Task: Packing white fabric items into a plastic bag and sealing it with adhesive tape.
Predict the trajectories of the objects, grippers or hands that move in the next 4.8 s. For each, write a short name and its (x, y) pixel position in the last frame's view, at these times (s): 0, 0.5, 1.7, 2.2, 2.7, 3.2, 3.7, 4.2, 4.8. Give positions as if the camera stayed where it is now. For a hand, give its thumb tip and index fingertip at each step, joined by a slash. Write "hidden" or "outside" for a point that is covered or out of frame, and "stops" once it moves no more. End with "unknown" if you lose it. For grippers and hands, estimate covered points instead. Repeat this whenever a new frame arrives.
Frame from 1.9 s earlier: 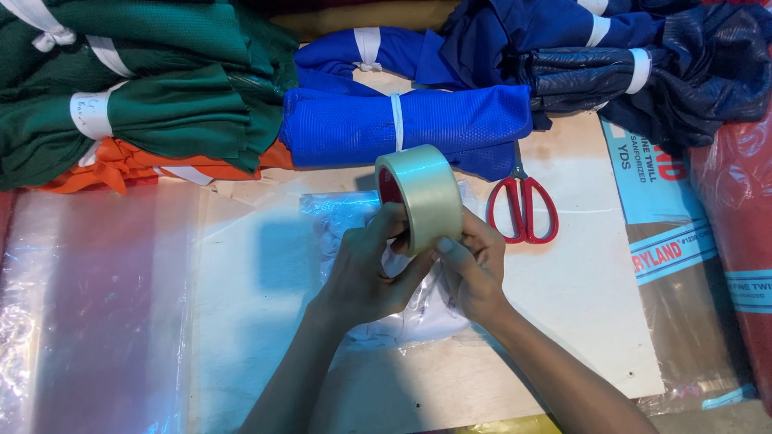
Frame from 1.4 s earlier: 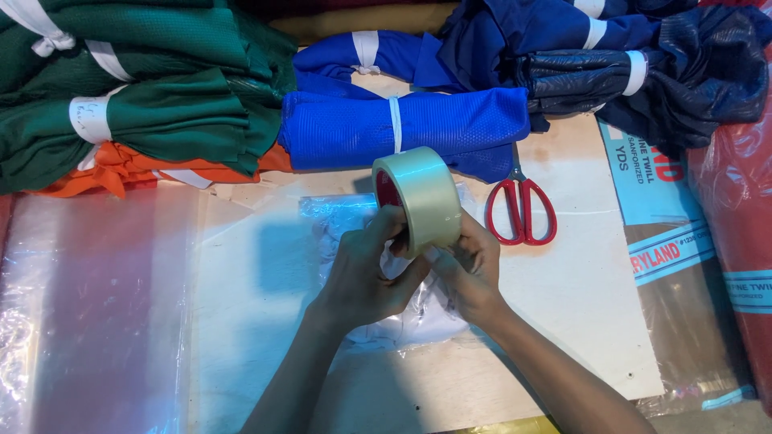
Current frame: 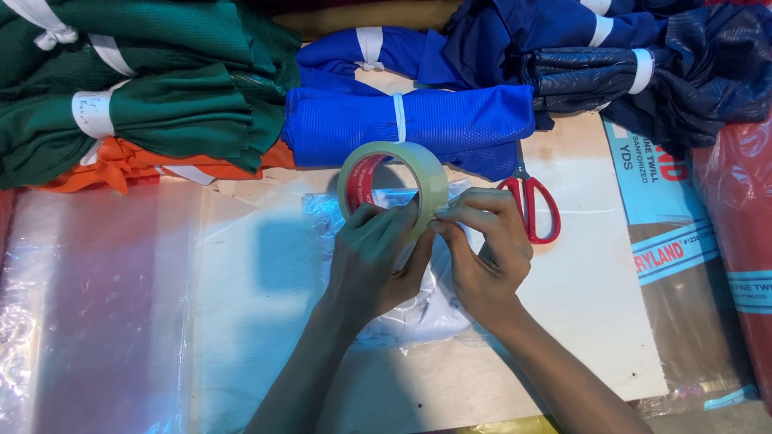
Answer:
right hand: (437, 219)/(445, 219) (441, 216)/(442, 222) (448, 207)/(447, 220) (436, 216)/(450, 208) (442, 212)/(446, 214) (458, 211)/(452, 219) (442, 213)/(449, 210) (452, 213)/(446, 224) (440, 214)/(448, 212)

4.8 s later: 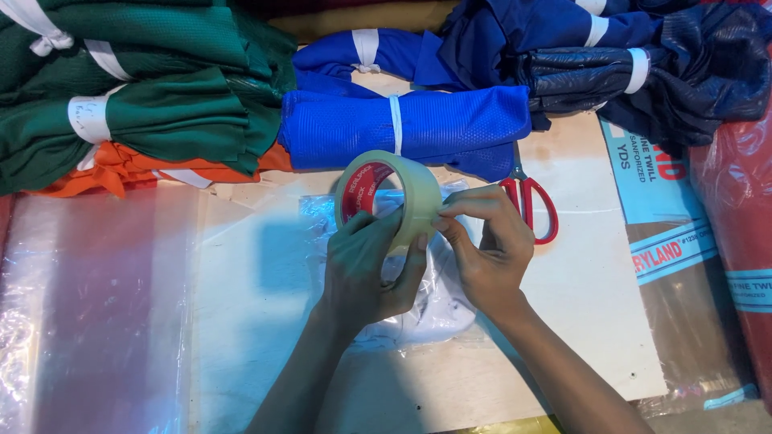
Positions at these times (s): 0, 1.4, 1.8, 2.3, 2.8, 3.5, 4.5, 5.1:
right hand: (437, 216)/(445, 214) (449, 215)/(448, 223) (449, 216)/(448, 219) (445, 218)/(449, 218) (444, 224)/(449, 217) (446, 213)/(446, 220) (429, 219)/(452, 193) (442, 211)/(446, 208)

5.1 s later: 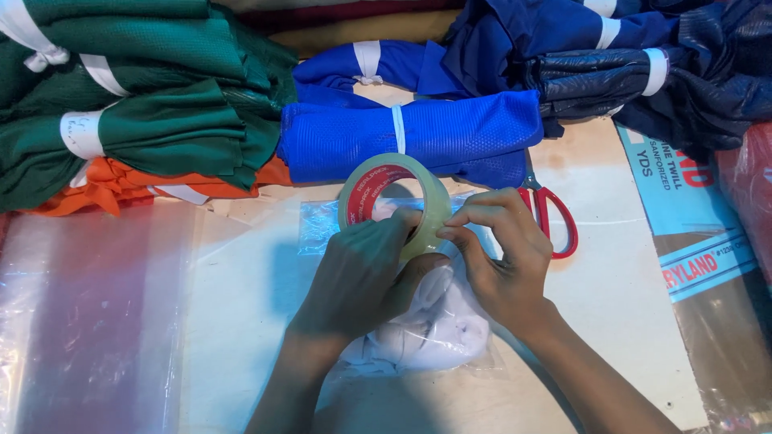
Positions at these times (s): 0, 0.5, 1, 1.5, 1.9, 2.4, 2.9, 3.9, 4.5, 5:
left hand: (444, 256)/(423, 228) (439, 263)/(433, 243) (437, 266)/(429, 242) (442, 261)/(434, 243) (435, 259)/(425, 237) (438, 261)/(429, 237) (435, 255)/(427, 228) (421, 250)/(418, 233) (428, 253)/(430, 240) (433, 254)/(429, 241)
right hand: (451, 223)/(455, 220) (458, 228)/(457, 238) (439, 241)/(449, 235) (449, 230)/(456, 240) (439, 237)/(457, 220) (449, 231)/(449, 242) (445, 237)/(453, 226) (440, 238)/(452, 222) (460, 221)/(461, 232) (443, 235)/(452, 234)

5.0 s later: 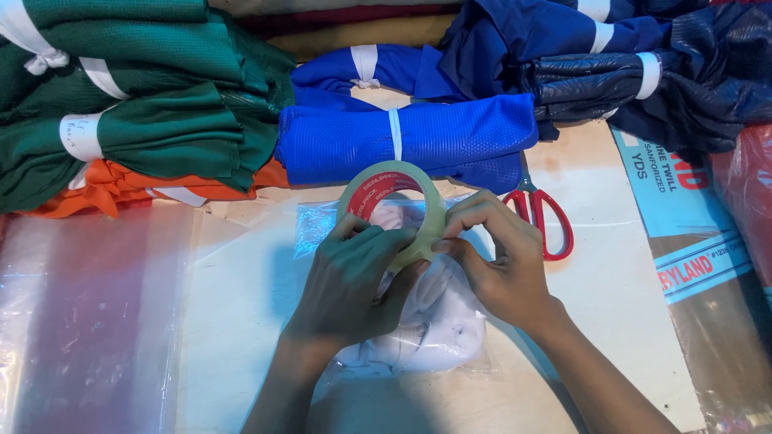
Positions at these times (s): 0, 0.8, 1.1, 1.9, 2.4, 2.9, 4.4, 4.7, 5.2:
roll of clear adhesive tape: (391, 215) (393, 220) (394, 227) (393, 223) (391, 223) (391, 218) (388, 250) (387, 250) (384, 254)
red-handled scissors: (536, 210) (536, 210) (536, 210) (536, 210) (536, 210) hidden (557, 249) (630, 249) (530, 226)
left hand: (427, 255)/(423, 243) (430, 262)/(420, 246) (427, 272)/(418, 256) (431, 267)/(420, 249) (429, 270)/(419, 247) (435, 261)/(402, 225) (406, 256)/(412, 188) (403, 259)/(409, 189) (403, 268)/(409, 191)
right hand: (436, 237)/(445, 236) (451, 228)/(452, 230) (461, 225)/(460, 230) (458, 218)/(457, 225) (465, 208)/(463, 223) (470, 211)/(467, 211) (569, 269)/(560, 233) (635, 285)/(613, 210) (522, 293)/(488, 199)

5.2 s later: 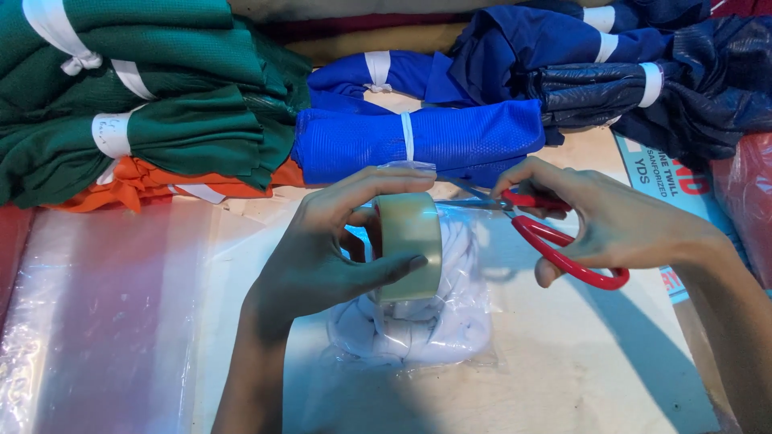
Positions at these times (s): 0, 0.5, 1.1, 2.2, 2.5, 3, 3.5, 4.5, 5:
roll of clear adhesive tape: (405, 246) (408, 247) (408, 247) (405, 245) (406, 245) (531, 179) (573, 175) stops
red-handled scissors: (539, 225) (501, 217) (507, 210) (552, 264) (525, 263) (540, 263) stops
short strip of clear tape: (409, 169) (411, 171) (411, 172) (391, 140) (381, 133) (366, 129) (396, 156) (437, 210) (438, 236)
left hand: (423, 259)/(429, 188) (423, 261)/(433, 188) (426, 263)/(432, 191) (424, 265)/(416, 155) (419, 261)/(405, 143) (412, 216)/(390, 138) (428, 261)/(418, 157) (428, 248)/(441, 223) (377, 210)/(380, 193)
right hand: (531, 288)/(498, 199) (499, 260)/(457, 202) (492, 239)/(466, 203) (547, 277)/(562, 235) (521, 258)/(520, 241) (553, 227)/(566, 197) (573, 229)/(562, 184) (450, 184)/(444, 212) (427, 266)/(438, 214)

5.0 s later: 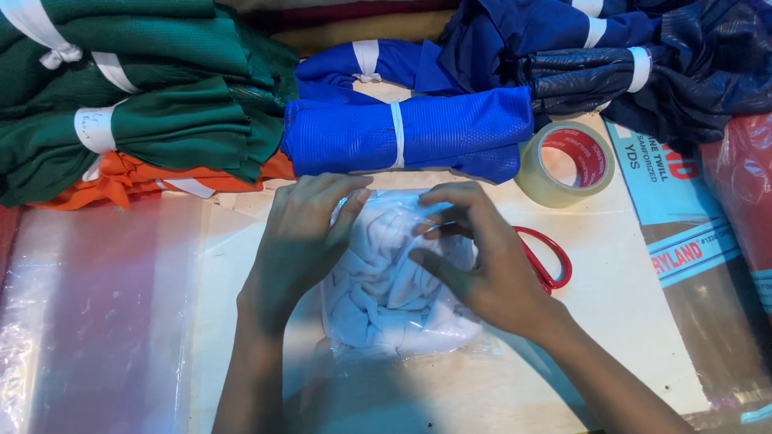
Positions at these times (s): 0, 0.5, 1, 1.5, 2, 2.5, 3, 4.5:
clear plastic bag of white fabric: (398, 272) (397, 270) (398, 257) (397, 241) stops
short strip of clear tape: (426, 224) hidden hidden hidden (416, 252) (424, 254) (413, 271) (407, 287)
left hand: (365, 201)/(368, 184) (355, 187)/(349, 178) (382, 223)/(381, 192) (394, 268)/(401, 237) (401, 272)/(404, 258) (424, 313)/(407, 254) (408, 279)/(400, 275) (413, 303)/(402, 292)
right hand: (416, 254)/(425, 203) (406, 272)/(410, 207) (409, 339)/(419, 299) (437, 281)/(435, 240) (456, 244)/(444, 251) (451, 243)/(437, 247) (429, 266)/(430, 271) (422, 293)/(424, 285)

